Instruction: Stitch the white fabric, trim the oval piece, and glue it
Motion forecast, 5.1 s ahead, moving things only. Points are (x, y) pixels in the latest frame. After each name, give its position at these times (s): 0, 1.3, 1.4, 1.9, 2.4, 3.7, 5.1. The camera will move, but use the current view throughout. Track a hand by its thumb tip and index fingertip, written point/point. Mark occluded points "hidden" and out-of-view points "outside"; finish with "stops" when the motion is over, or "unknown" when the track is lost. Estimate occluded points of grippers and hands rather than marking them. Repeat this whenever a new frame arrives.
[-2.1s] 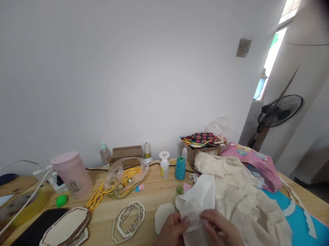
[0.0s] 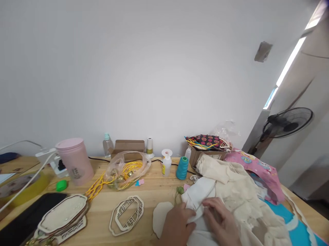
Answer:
white fabric: (199, 208) (197, 205) (196, 205) (196, 204) (195, 201) (197, 217) (197, 220)
left hand: (192, 225)/(196, 213) (190, 201)/(193, 205) (190, 201)/(192, 203) (190, 202)/(192, 202) (189, 200)/(192, 203) (190, 198)/(191, 201) (190, 198)/(193, 199)
right hand: (205, 208)/(202, 206) (198, 198)/(196, 199) (197, 200)/(195, 200) (197, 198)/(194, 203) (197, 200)/(193, 201) (199, 195)/(197, 198) (194, 195)/(191, 196)

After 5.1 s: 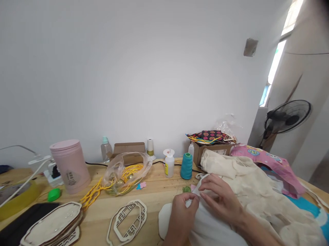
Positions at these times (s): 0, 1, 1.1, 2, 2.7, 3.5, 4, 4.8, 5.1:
white fabric: (208, 219) (210, 220) (210, 220) (211, 222) (212, 223) (212, 226) (211, 223) stops
left hand: (198, 195)/(201, 197) (198, 198)/(200, 198) (198, 199)/(201, 199) (198, 201)/(201, 205) (198, 204)/(202, 208) (199, 205)/(203, 208) (199, 205)/(202, 208) (199, 203)/(202, 207) (202, 202)/(203, 204)
right hand: (202, 190)/(199, 191) (203, 195)/(200, 199) (203, 196)/(201, 200) (202, 197)/(202, 202) (207, 194)/(205, 201) (203, 201)/(204, 207) (209, 195)/(204, 198) (208, 196)/(205, 199) (202, 196)/(204, 199)

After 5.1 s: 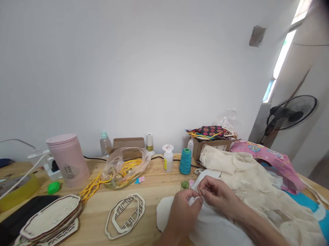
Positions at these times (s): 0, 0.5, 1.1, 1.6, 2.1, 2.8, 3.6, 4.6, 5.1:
white fabric: (210, 217) (211, 213) (213, 211) (211, 208) (207, 207) (205, 205) (202, 210) (214, 215) (214, 215)
sewing needle with thread: (200, 195) (208, 184) (217, 175) (214, 169) (214, 179) (215, 193) (220, 181) (256, 190) (200, 194)
left hand: (200, 197)/(201, 199) (201, 201)/(201, 202) (204, 204)/(203, 202) (202, 205)/(204, 203) (196, 205)/(199, 199) (193, 208)/(196, 187) (195, 199)/(196, 188) unknown
right hand: (200, 191)/(202, 194) (211, 180)/(212, 186) (217, 177)/(219, 183) (214, 169)/(214, 174) (244, 166)/(244, 173) (211, 191)/(217, 201) (221, 182)/(225, 199) (256, 186)/(257, 199) (198, 199)/(201, 197)

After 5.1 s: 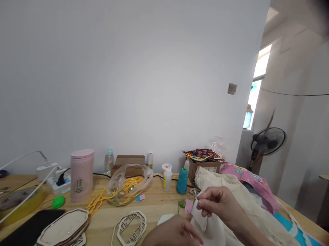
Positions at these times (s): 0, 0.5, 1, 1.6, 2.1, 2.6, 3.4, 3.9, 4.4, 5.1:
white fabric: (210, 229) (210, 229) (210, 229) (210, 229) (210, 229) (210, 229) (214, 230) (211, 221) (226, 218) (228, 219)
sewing needle with thread: (197, 199) (172, 190) (177, 196) (209, 197) (208, 198) (205, 198) hidden hidden hidden hidden
left hand: (194, 229)/(195, 234) (173, 188)/(182, 194) (181, 198)/(182, 198) (178, 192)/(176, 198) (171, 189)/(169, 192) (167, 185)/(163, 196) (203, 226)/(200, 216) (190, 192)/(194, 193) (214, 201)/(214, 203) (228, 242)/outside
right hand: (196, 200)/(197, 202) (171, 191)/(170, 193) (182, 201)/(174, 187) (210, 191)/(206, 200) (208, 194)/(207, 205) (206, 196)/(210, 211) (209, 191)/(207, 202) (209, 195)/(215, 210) unknown

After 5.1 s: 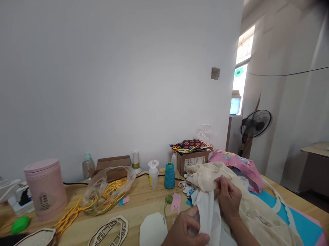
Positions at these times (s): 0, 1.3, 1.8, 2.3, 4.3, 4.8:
white fabric: (208, 215) (198, 213) (199, 215) (198, 219) (199, 226) (199, 226)
left hand: (210, 239)/outside (184, 193)/(184, 190) (191, 199)/(184, 190) (190, 196)/(182, 191) (188, 201)/(177, 185) (187, 200)/(176, 185)
right hand: (221, 177)/(215, 183) (197, 179)/(196, 183) (194, 184)/(191, 190) (194, 192)/(192, 195) (196, 197)/(194, 202) (194, 197)/(191, 202)

